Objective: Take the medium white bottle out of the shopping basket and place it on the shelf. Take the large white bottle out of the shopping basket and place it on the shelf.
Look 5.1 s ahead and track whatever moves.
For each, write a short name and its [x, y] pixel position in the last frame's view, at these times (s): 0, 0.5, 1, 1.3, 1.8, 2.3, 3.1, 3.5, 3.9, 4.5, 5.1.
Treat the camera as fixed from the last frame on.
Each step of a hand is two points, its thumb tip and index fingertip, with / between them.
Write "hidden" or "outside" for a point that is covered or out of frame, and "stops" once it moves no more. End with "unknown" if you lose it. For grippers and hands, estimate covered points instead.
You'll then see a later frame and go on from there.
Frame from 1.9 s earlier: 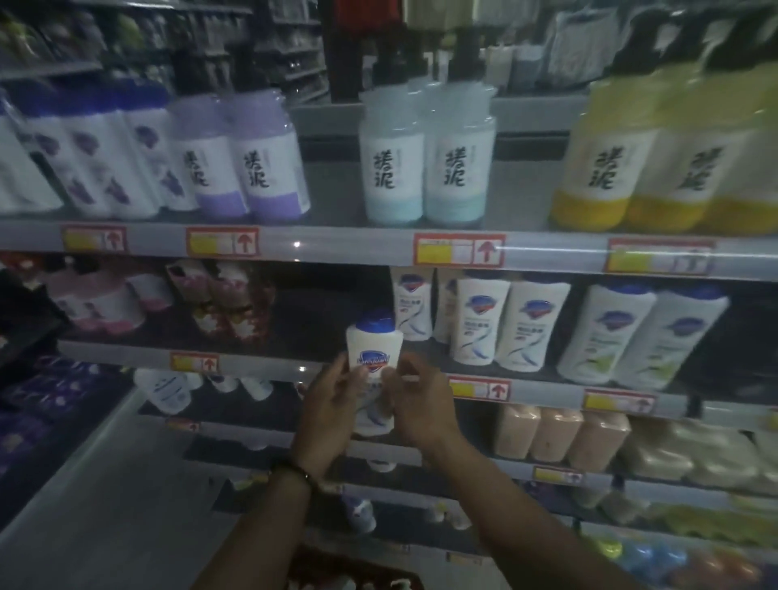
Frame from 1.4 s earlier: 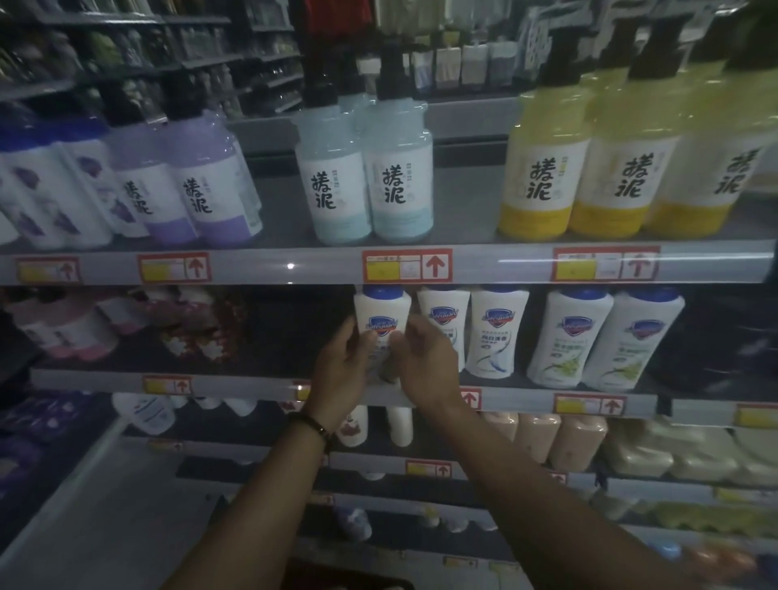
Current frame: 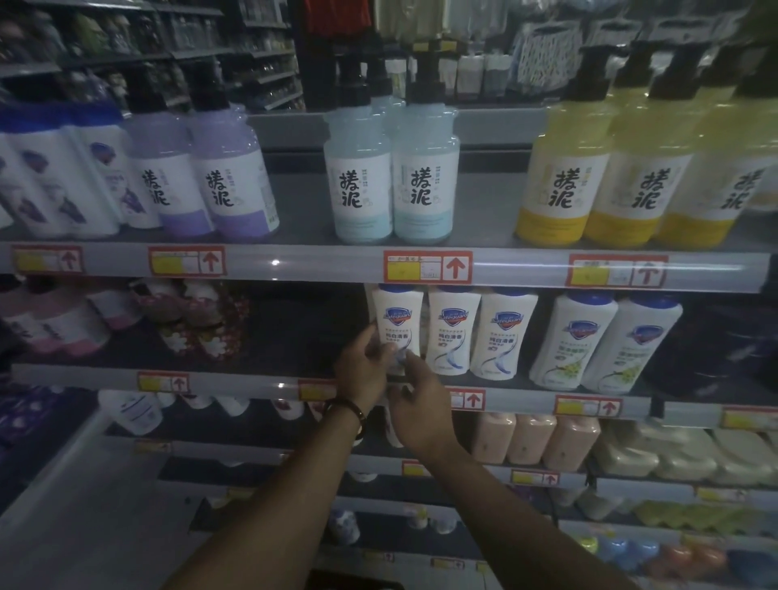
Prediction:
left hand: [395, 342]/[385, 324] [399, 345]/[384, 333] [361, 367]/[355, 348] [308, 425]/[308, 413] [187, 507]/[189, 498] outside [168, 587]/[169, 574] [200, 545]/[203, 535] [216, 532]/[219, 517] [311, 558]/[313, 545] [324, 582]/[327, 568]
right hand: [394, 382]/[395, 350] [396, 386]/[402, 351] [395, 397]/[396, 376] [363, 440]/[361, 426] [265, 508]/[259, 496] [217, 540]/[213, 520] [273, 553]/[272, 540] [262, 561]/[273, 544] [268, 567]/[276, 547] [337, 572]/[342, 560] outside/[350, 580]

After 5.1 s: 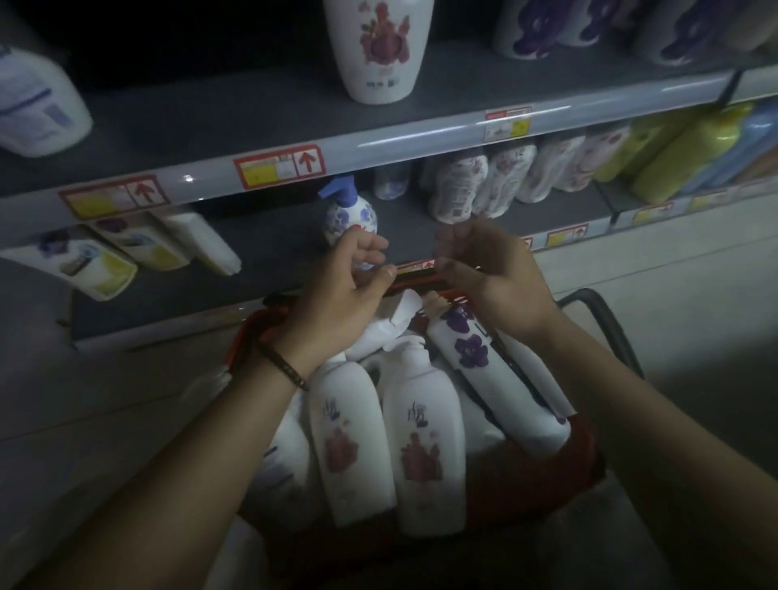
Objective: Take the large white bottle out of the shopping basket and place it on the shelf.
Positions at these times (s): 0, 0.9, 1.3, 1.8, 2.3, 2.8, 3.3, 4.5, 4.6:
large white pump bottle with red flower label: [423, 444] [423, 444] [428, 462] [432, 466] [442, 433] [451, 331] outside hidden hidden
left hand: [388, 268]/[383, 248] [435, 347]/[428, 358] [441, 343]/[435, 358] [455, 355]/[456, 370] [448, 347]/[413, 319] [458, 344]/[432, 273] outside unknown
right hand: [440, 262]/[441, 245] [421, 383]/[438, 365] [408, 393]/[434, 377] [407, 409]/[419, 377] [429, 374]/[430, 335] [455, 269]/[463, 218] outside unknown

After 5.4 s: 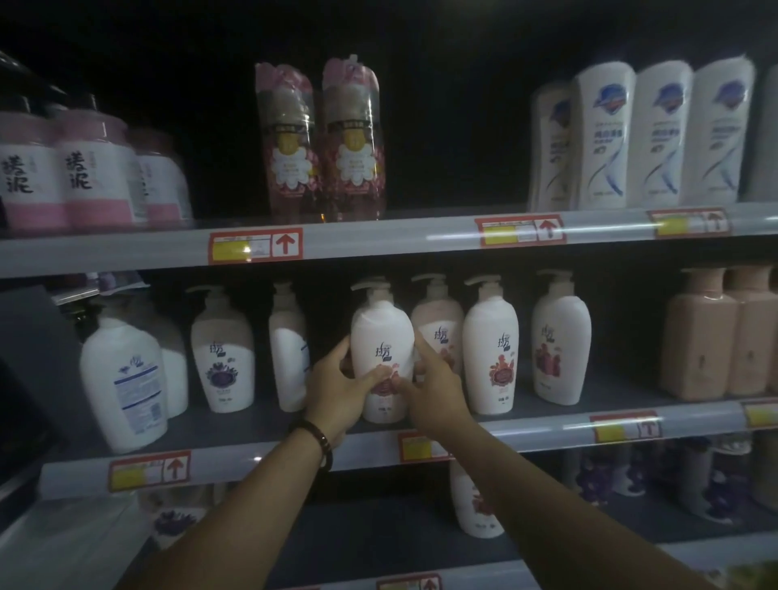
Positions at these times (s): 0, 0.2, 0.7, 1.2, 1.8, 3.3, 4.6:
left hand: [390, 367]/[368, 334] [390, 367]/[365, 331] [391, 370]/[354, 343] [484, 381]/[468, 355] [499, 382]/[466, 335] [507, 378]/[482, 340] [561, 376]/[557, 355]
right hand: [398, 376]/[406, 329] [394, 375]/[404, 330] [391, 373]/[404, 340] [496, 354]/[513, 333] [487, 385]/[508, 355] [479, 423]/[494, 350] [545, 361]/[578, 349]

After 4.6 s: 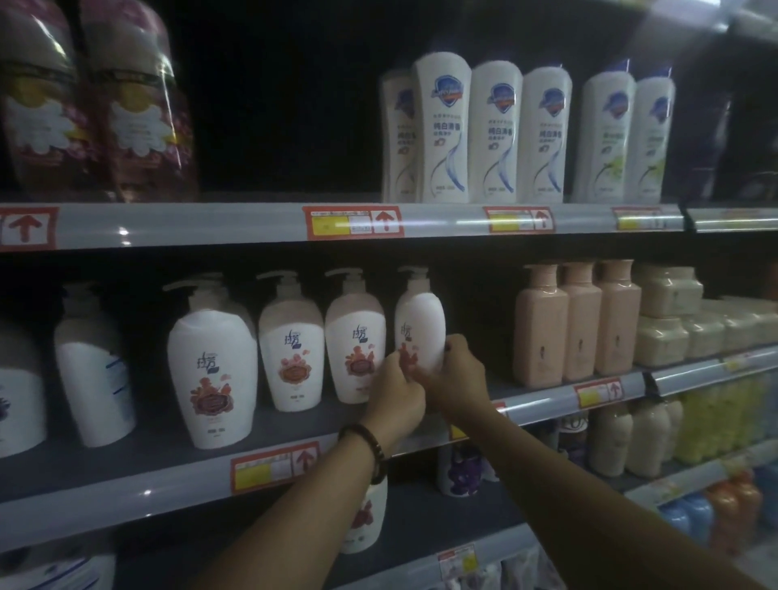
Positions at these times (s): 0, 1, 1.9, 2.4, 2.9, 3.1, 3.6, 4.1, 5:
left hand: [416, 375]/[415, 353] [421, 374]/[415, 360] [424, 387]/[412, 355] [424, 386]/[415, 357] [419, 370]/[403, 356] [419, 373]/[402, 348] [391, 415]/[385, 376] [347, 559]/[334, 488] outside
right hand: [402, 361]/[435, 346] [426, 362]/[427, 344] [428, 363]/[433, 350] [422, 364]/[433, 352] [428, 364]/[449, 340] [433, 361]/[452, 336] [418, 407]/[429, 377] [369, 563]/[378, 513] outside

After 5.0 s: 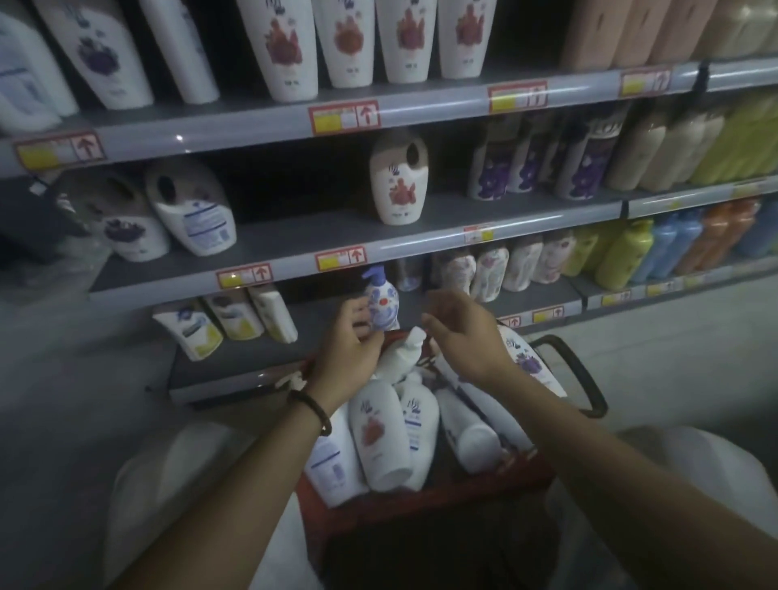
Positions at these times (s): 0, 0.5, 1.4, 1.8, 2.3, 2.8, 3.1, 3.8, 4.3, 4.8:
white pump bottle with orange flower label: [379, 432] [379, 432] [379, 431] [379, 430] [392, 416] [385, 398] [386, 382] [388, 303] [391, 191] [395, 92]
left hand: [376, 333]/[371, 305] [368, 379]/[355, 362] [388, 424]/[380, 402] [394, 428]/[386, 393] [400, 417]/[374, 383] [380, 391]/[377, 385] [379, 378]/[377, 364] [381, 307]/[375, 290] [382, 200]/[371, 174] [391, 93]/[379, 65]
right hand: [423, 316]/[431, 301] [389, 385]/[399, 367] [365, 413]/[393, 389] [368, 416]/[395, 386] [385, 403]/[401, 381] [389, 390]/[397, 366] [393, 379]/[399, 357] [402, 309]/[404, 293] [398, 218]/[405, 183] [400, 124]/[408, 84]

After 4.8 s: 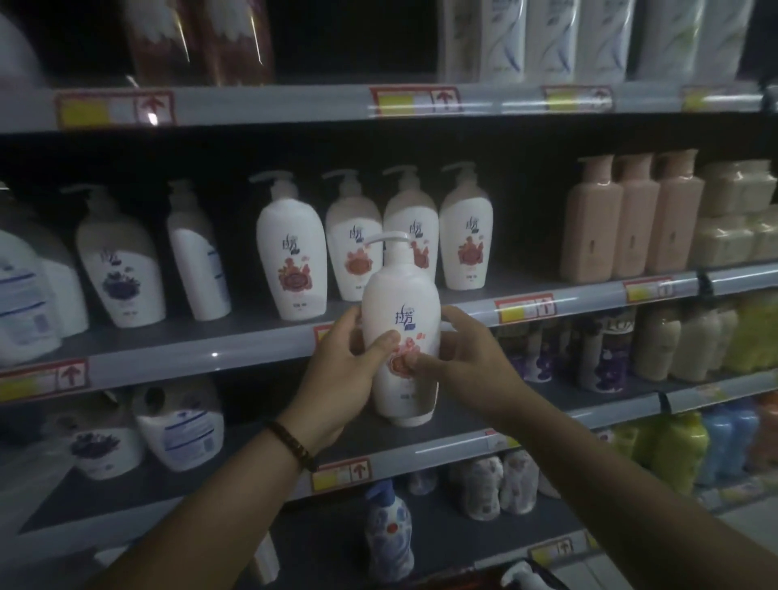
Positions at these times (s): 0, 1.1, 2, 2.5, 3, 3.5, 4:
white pump bottle with orange flower label: [401, 337] [361, 240] [354, 237] [355, 243] stops
left hand: [397, 330]/[384, 302] [368, 293]/[359, 245] [384, 289]/[354, 251] [383, 295]/[353, 262] [378, 295]/[359, 267] [377, 296]/[360, 264] [370, 294]/[351, 261]
right hand: [407, 358]/[414, 317] [369, 264]/[385, 230] [359, 263]/[375, 230] [361, 269]/[377, 246] [367, 294]/[379, 264] stops

